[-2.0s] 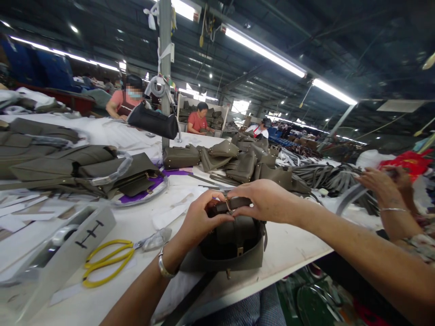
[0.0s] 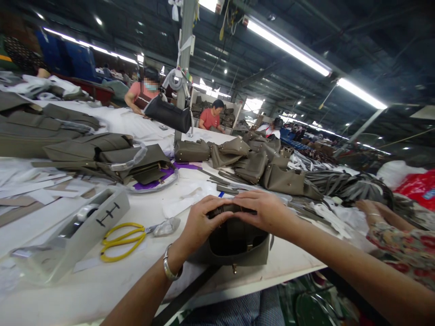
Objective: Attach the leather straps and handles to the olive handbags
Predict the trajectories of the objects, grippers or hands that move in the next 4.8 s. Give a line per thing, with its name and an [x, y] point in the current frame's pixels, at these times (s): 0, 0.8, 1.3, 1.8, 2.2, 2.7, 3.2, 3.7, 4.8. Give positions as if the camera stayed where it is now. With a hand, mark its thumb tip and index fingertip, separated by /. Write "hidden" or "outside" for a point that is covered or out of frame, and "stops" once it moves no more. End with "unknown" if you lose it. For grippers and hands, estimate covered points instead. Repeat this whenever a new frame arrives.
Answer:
olive leather handbag: [236, 239] [236, 238] [237, 238] [227, 241] [234, 244] [235, 248] [233, 249] [238, 246] [245, 237]
olive strap with plastic sleeve: [232, 207] [237, 207] [229, 208] [230, 214] [233, 214] [231, 219] [230, 217] [256, 203] [265, 203]
left hand: [232, 214]/[232, 201] [227, 211]/[228, 204] [224, 217]/[223, 202] [216, 224]/[217, 211] [230, 228]/[226, 214] [235, 234]/[227, 223] [237, 237]/[228, 227] [227, 228]/[221, 219] [223, 217]/[215, 207]
right hand: [236, 214]/[230, 204] [239, 214]/[237, 204] [231, 210]/[235, 210] [231, 207]/[232, 213] [236, 214]/[234, 215] [233, 223]/[236, 224] [232, 225]/[231, 223] [233, 222]/[226, 211] [216, 238]/[221, 221]

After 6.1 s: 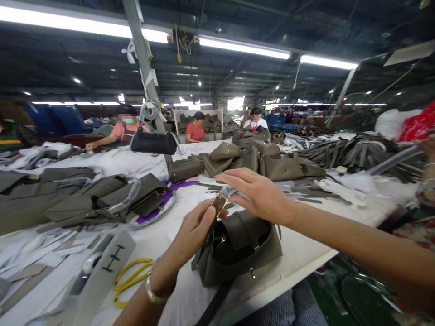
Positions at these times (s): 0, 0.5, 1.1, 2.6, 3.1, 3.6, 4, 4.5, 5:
olive leather handbag: [238, 249] [248, 250] [250, 244] [252, 252] [250, 248] [254, 248] [260, 247] [260, 246] [263, 244]
olive strap with plastic sleeve: [226, 192] [242, 186] [247, 188] [273, 190] [271, 181] [271, 175] [270, 169] [261, 171] [264, 169]
left hand: [215, 210]/[222, 209] [228, 205]/[231, 220] [214, 207]/[219, 222] [252, 206]/[254, 206] [243, 207]/[253, 203] [241, 210]/[249, 205] [237, 209]/[239, 208] [254, 202]/[254, 203] [251, 196]/[253, 191]
right hand: [231, 200]/[220, 186] [240, 176]/[239, 184] [267, 187]/[261, 186] [239, 229]/[233, 214] [235, 221]/[233, 227] [237, 221]/[238, 232] [244, 211]/[239, 221] [233, 227]/[227, 234] [234, 223]/[230, 233]

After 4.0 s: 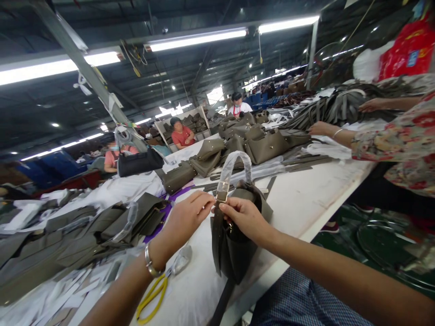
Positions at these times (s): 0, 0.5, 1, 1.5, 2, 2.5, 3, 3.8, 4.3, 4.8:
olive leather handbag: [239, 234] [240, 232] [241, 230] [243, 229] [244, 228] [243, 227] [245, 229] [263, 226] [268, 228] [265, 231]
olive strap with plastic sleeve: [233, 158] [226, 162] [227, 159] [230, 157] [230, 155] [224, 158] [228, 158] [234, 158] [246, 157] [238, 158]
left hand: [211, 205]/[216, 203] [223, 195]/[228, 194] [217, 191]/[223, 183] [222, 200]/[227, 196] [225, 200]/[229, 198] [217, 204]/[225, 204] [226, 206]/[232, 206] [243, 201]/[246, 197] [256, 211]/[259, 207] [251, 218]/[253, 210]
right hand: [218, 205]/[218, 215] [214, 222]/[211, 230] [214, 219]/[213, 228] [216, 214]/[218, 226] [217, 216]/[225, 228] [224, 226]/[226, 228] [229, 227]/[228, 226] [268, 223]/[263, 215] [256, 222]/[255, 223] [268, 227]/[266, 219]

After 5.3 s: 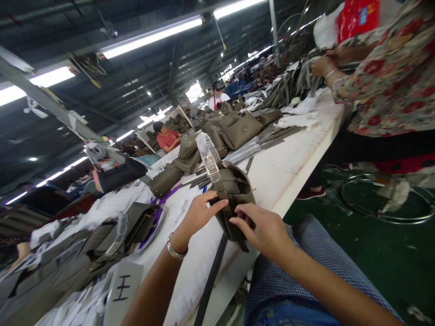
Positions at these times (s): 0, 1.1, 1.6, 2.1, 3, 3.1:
olive leather handbag: [233, 201] [230, 201] [221, 198] stops
olive strap with plastic sleeve: [203, 140] [195, 142] [174, 157] [183, 149] [188, 148] [188, 148]
small white-handled tool: hidden hidden [235, 170] [259, 157] [251, 212] [250, 213]
left hand: [226, 201]/[228, 200] [216, 196]/[219, 200] [209, 191]/[209, 201] [218, 187]/[222, 193] [222, 189]/[224, 193] [223, 189]/[224, 194]
right hand: [236, 216]/[237, 209] [252, 188]/[249, 191] [232, 178]/[232, 172] [260, 166]/[260, 160] [233, 207]/[230, 205] [231, 207]/[229, 203]

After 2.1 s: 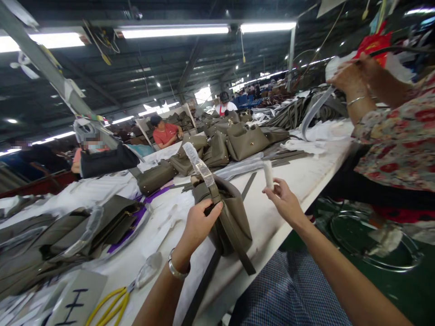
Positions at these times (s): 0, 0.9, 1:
small white-handled tool: [268, 176] [258, 243] [257, 244]
right hand: [268, 186]/[268, 179] [238, 232]/[233, 228] [235, 232]/[232, 225]

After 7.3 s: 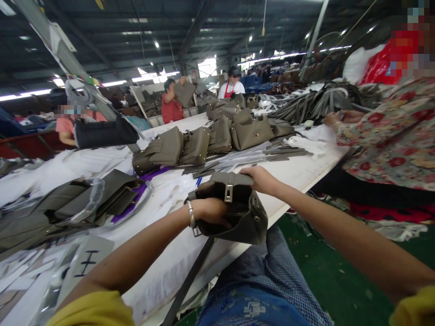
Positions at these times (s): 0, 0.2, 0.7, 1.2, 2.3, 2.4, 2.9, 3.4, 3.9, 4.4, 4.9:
olive leather handbag: [231, 210] [223, 201] [222, 201] [217, 200] [221, 200] stops
olive strap with plastic sleeve: hidden hidden hidden hidden [246, 167] [253, 172] [275, 195] [260, 165] [150, 164] [183, 189] [208, 199]
left hand: [229, 224]/[224, 217] [223, 208]/[223, 203] [224, 213]/[225, 203] [217, 210]/[216, 202] [260, 214]/[267, 209] [263, 201]/[271, 199] [285, 196]/[285, 196] [269, 168]/[267, 159] [153, 165]/[150, 149] [193, 188]/[194, 186] [202, 201]/[218, 196]
right hand: [245, 183]/[236, 181] [229, 176]/[225, 174] [237, 181]/[217, 183] [235, 202]/[225, 212] [252, 164]/[251, 167] [261, 171]/[253, 170] [302, 202]/[287, 191] [320, 234]/[298, 231] [241, 201]/[229, 202] [239, 197]/[230, 192] [260, 207]/[254, 195]

